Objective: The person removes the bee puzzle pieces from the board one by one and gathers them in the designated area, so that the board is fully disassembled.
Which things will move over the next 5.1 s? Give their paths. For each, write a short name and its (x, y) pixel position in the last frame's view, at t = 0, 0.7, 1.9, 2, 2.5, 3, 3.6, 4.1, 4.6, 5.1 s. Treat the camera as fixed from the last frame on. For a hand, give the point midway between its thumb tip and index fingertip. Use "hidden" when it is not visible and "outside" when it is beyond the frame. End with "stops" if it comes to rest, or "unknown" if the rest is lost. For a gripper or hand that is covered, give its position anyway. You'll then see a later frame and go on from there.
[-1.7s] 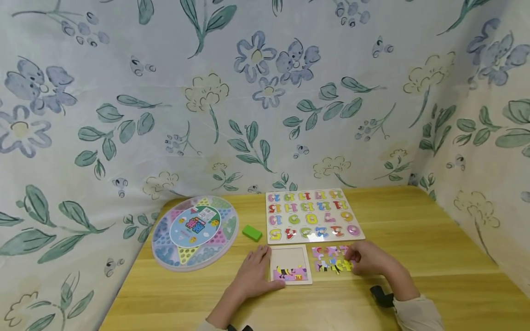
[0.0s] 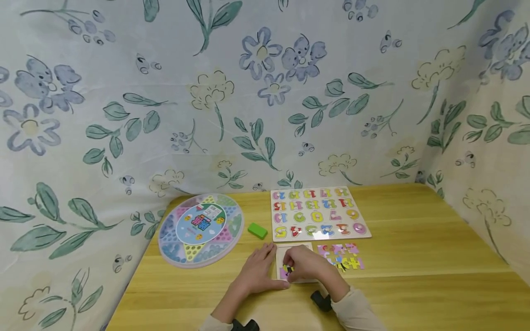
pink puzzle piece with bee stripes: (284, 272) (285, 271) (297, 269) (303, 269) (327, 267) (329, 276) (329, 277) (330, 276) hidden hidden
right hand: (291, 275) (291, 275) (305, 272) (310, 272) (333, 271) (335, 280) (335, 281) (335, 279) (323, 276) (300, 277)

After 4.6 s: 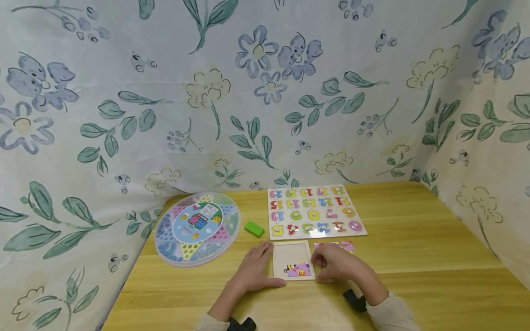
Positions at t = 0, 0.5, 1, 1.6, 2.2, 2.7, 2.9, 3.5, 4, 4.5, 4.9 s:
pink puzzle piece with bee tail: (291, 270) (291, 271) (291, 272) (293, 270) (312, 270) (334, 272) (337, 272) (339, 276) stops
right hand: (319, 274) (297, 275) (298, 275) (299, 273) (318, 271) (340, 273) (345, 274) (347, 280) (348, 280) (345, 279) (327, 272)

